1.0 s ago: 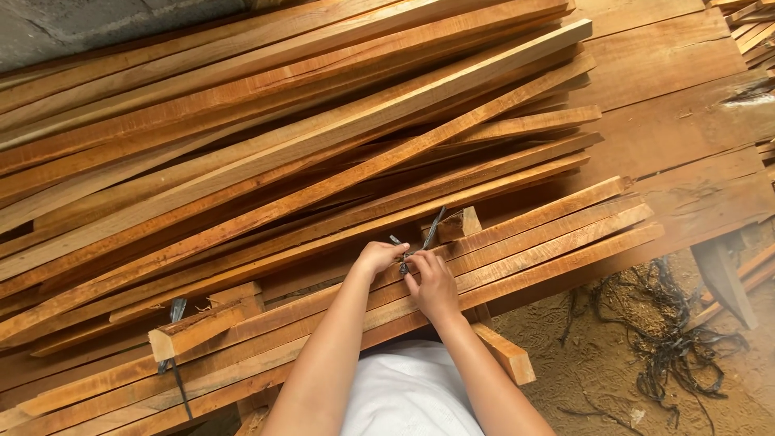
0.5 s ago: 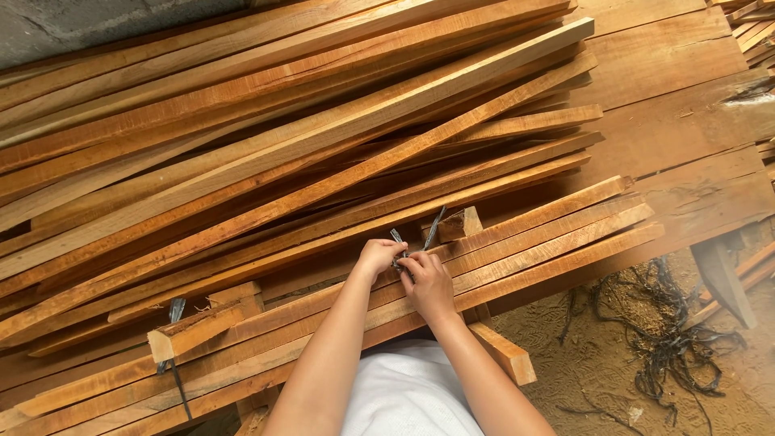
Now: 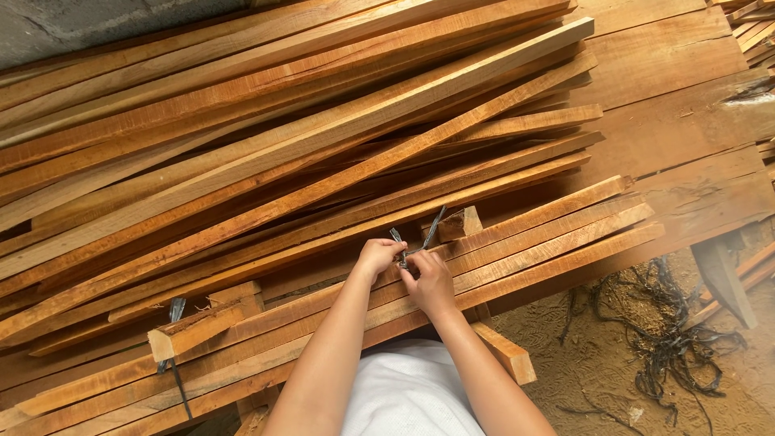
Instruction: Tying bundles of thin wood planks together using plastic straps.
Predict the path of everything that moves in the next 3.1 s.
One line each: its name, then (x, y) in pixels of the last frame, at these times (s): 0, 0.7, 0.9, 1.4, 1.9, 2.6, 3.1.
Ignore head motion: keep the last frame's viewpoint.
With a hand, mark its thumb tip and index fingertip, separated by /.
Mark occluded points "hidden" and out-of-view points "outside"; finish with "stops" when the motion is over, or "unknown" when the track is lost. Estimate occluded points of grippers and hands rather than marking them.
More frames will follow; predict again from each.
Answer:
right hand: (403, 273)/(405, 265) (389, 271)/(403, 267) (393, 269)/(405, 267) (399, 270)/(407, 277) (393, 268)/(407, 268) (393, 287)/(413, 275) (399, 278)/(404, 278)

